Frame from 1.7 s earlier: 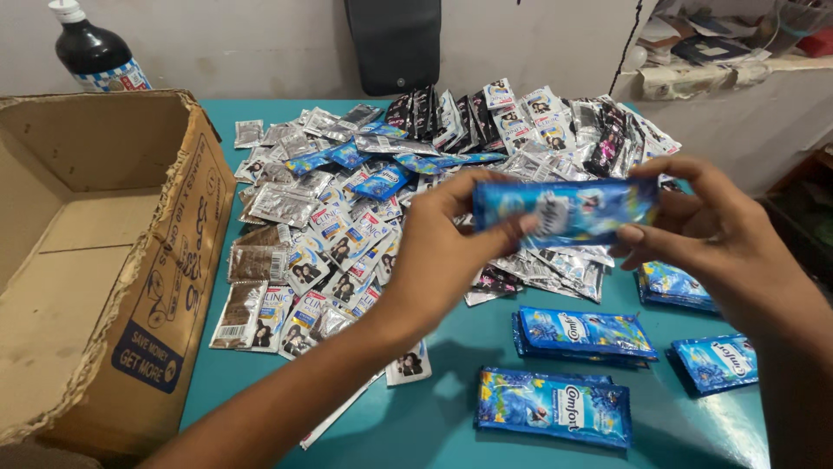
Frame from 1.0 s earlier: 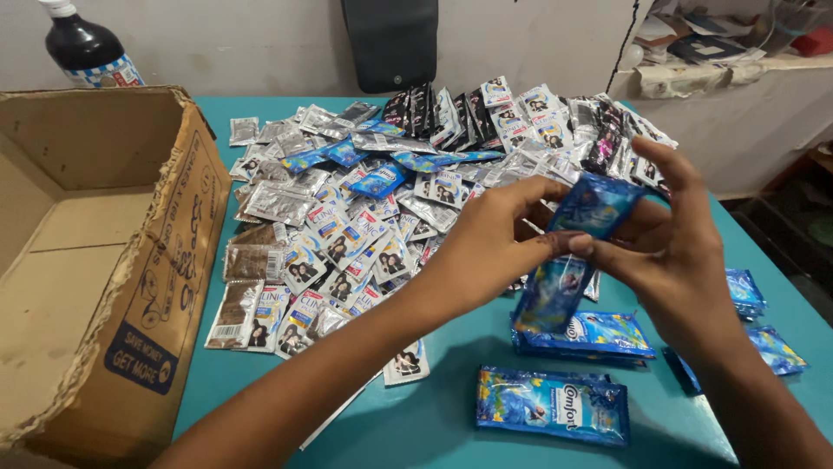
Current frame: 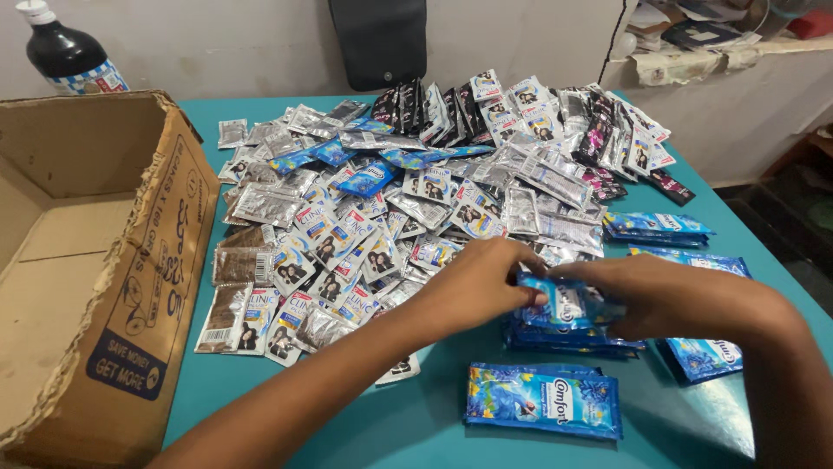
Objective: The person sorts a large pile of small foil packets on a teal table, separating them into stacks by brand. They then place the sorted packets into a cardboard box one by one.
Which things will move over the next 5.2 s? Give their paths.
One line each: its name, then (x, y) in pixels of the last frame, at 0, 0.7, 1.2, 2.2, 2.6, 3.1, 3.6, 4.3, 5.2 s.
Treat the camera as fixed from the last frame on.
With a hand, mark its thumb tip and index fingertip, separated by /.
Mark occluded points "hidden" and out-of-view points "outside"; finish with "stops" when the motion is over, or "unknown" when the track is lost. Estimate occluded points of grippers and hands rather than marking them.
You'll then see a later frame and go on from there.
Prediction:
blue Comfort packet: (568, 304) (566, 321) (561, 322) (562, 325) (562, 323) (564, 325) (618, 308) stops
left hand: (540, 304)/(539, 274) (553, 358)/(530, 300) (549, 368)/(536, 302) (520, 349)/(537, 299) (511, 349)/(532, 297) (505, 336)/(523, 290) (541, 415)/(503, 392) (390, 338)/(375, 331) (408, 354)/(388, 351)
right hand: (610, 334)/(549, 269) (594, 370)/(547, 293) (585, 372)/(551, 294) (586, 363)/(558, 295) (567, 356)/(548, 286) (561, 345)/(549, 279) (645, 216)/(694, 216) (520, 279)/(555, 276) (496, 374)/(488, 354)

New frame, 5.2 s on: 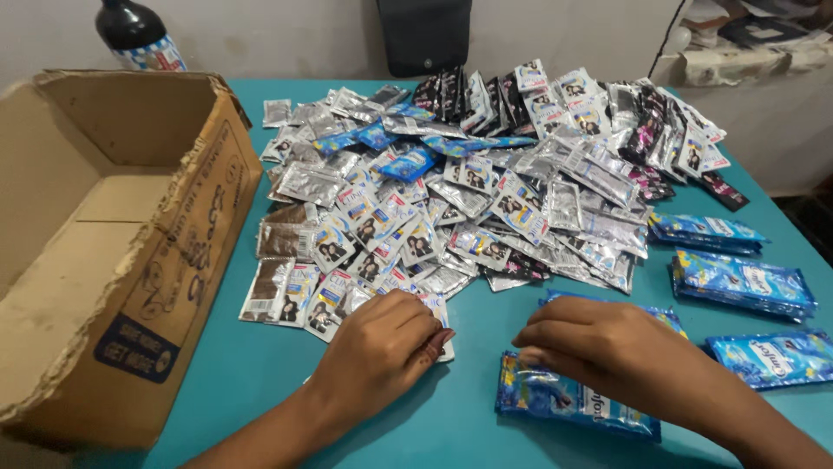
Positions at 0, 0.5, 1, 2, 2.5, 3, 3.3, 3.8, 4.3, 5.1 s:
cardboard box: (115, 254) (115, 254) (94, 284) (84, 297) (68, 303) outside outside outside outside outside
black and pink sachet: hidden hidden hidden hidden (225, 255) (159, 207) (366, 253) (348, 308) stops
left hand: (446, 344)/(426, 340) (340, 295)/(337, 280) (41, 449)/(66, 392) (140, 450)/(124, 425) (2, 459)/outside (134, 256)/(100, 213) (97, 404)/(80, 350) outside outside outside
right hand: (533, 371)/(525, 351) (526, 355)/(518, 327) (521, 327)/(512, 306) (301, 297)/(282, 290) (309, 264)/(311, 256) (287, 209)/(266, 185) (389, 250)/(377, 246) (343, 260)/(326, 236) (329, 249)/(310, 221) (247, 323)/(233, 283)

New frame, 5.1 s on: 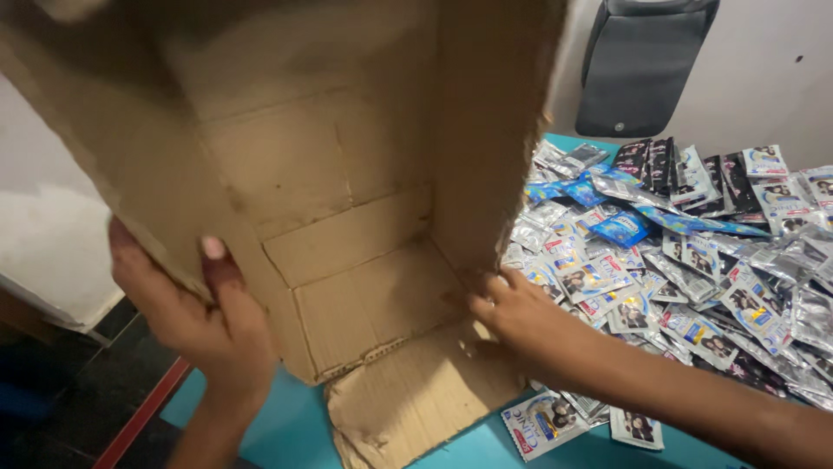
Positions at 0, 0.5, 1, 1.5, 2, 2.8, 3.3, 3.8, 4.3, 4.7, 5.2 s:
cardboard box: (332, 208) (333, 205) (344, 212) (346, 214) (352, 216) (350, 211) (350, 212) (345, 214) (345, 219) stops
silver foil sachet: (586, 404) (586, 404) (571, 385) (599, 359) (648, 353) stops
white Clinic Plus sachet: (544, 422) (544, 422) (544, 422) (544, 422) (559, 439) (435, 270) (433, 251) (425, 240) (435, 254) stops
white Clinic Plus sachet: hidden hidden (543, 363) (543, 363) (543, 363) (543, 363) (543, 363) (543, 363) (543, 363) (551, 360) (535, 327)
left hand: (211, 241)/(124, 214) (257, 291)/(201, 257) (273, 324)/(190, 276) (288, 329)/(284, 327) (286, 327)/(286, 319) (294, 322)/(290, 295) (301, 335)/(294, 315) (300, 339)/(290, 307) (290, 345)/(280, 313) (293, 340)/(283, 316) (295, 338)/(280, 304)
right hand: (478, 350)/(469, 309) (489, 313)/(486, 305) (582, 381)/(558, 359) (639, 380)/(587, 363) (593, 432)/(545, 407) (467, 307)/(447, 269) (454, 301)/(436, 276) (441, 278)/(428, 253) (552, 330)/(501, 302) (563, 409)/(541, 373) (583, 370)/(554, 336)

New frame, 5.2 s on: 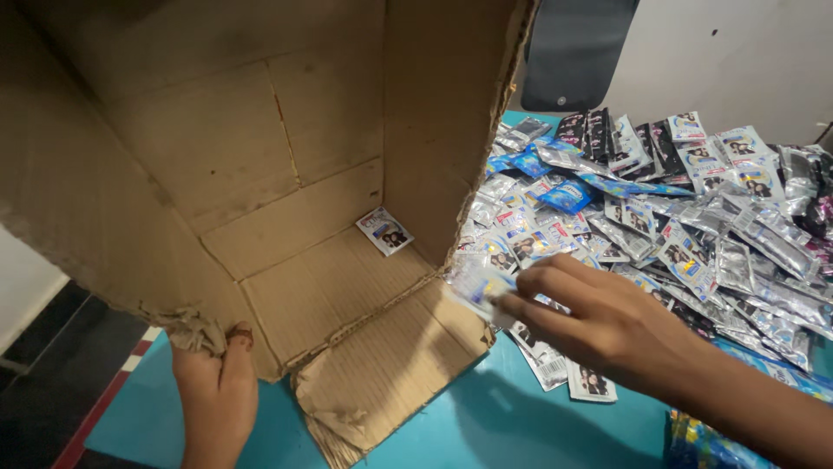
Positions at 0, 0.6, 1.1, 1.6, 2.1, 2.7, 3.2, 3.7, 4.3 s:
white Clinic Plus sachet: (484, 290) (373, 225) (375, 227) (380, 227) (385, 229) (385, 229) hidden hidden hidden
white Clinic Plus sachet: hidden hidden hidden hidden (517, 327) (485, 269) (371, 224) stops
left hand: (241, 332)/(220, 298) (243, 334)/(222, 302) (243, 336)/(232, 313) (245, 336)/(226, 300) (239, 333)/(227, 308) (240, 331)/(229, 297) (238, 337)/(219, 304) (249, 330)/(238, 305) (238, 334)/(220, 302)
right hand: (534, 329)/(504, 299) (397, 257)/(386, 231) (398, 271)/(357, 249) (413, 269)/(368, 245) (524, 353)/(525, 337) (526, 290)/(495, 247) (405, 265)/(391, 249) (403, 258)/(394, 237) (402, 285)/(381, 250)

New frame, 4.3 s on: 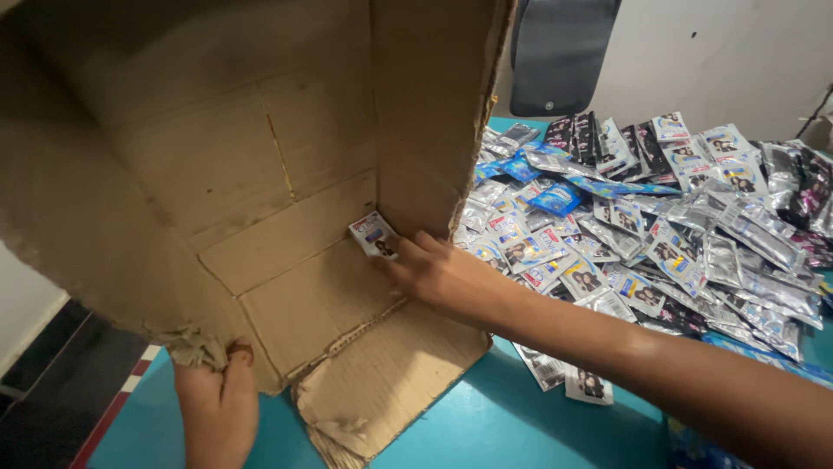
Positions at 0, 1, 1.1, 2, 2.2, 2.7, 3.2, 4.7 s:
white Clinic Plus sachet: (588, 383) (510, 318) (444, 312) (367, 233) (366, 231) (370, 229) (378, 234) (378, 234)
white Clinic Plus sachet: hidden hidden hidden hidden hidden hidden (534, 252) (353, 275)
left hand: (239, 348)/(220, 316) (239, 344)/(225, 319) (240, 344)/(232, 321) (245, 350)/(238, 326) (247, 348)/(242, 333) (246, 349)/(229, 319) (237, 349)/(217, 317) (248, 346)/(234, 316)
right hand: (402, 293)/(380, 259) (589, 376)/(538, 314) (516, 363)/(476, 316) (388, 262)/(381, 227) (385, 261)/(382, 228) (372, 280)/(372, 250) (547, 267)/(543, 270) (395, 309)/(360, 276)

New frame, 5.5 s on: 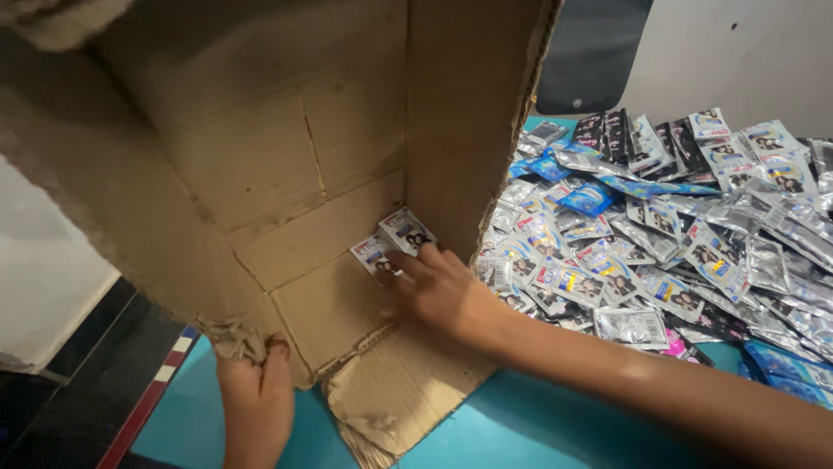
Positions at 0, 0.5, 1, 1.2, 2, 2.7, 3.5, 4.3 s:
white Clinic Plus sachet: (548, 301) (547, 293) (517, 286) (419, 292) (367, 252) (369, 257) (370, 261) (376, 262)
right hand: (396, 315)/(383, 273) (555, 316)/(536, 281) (530, 308)/(509, 286) (429, 306)/(427, 290) (381, 271)/(354, 247) (387, 286)/(373, 264) (394, 279)/(381, 260) (412, 260)/(373, 233)

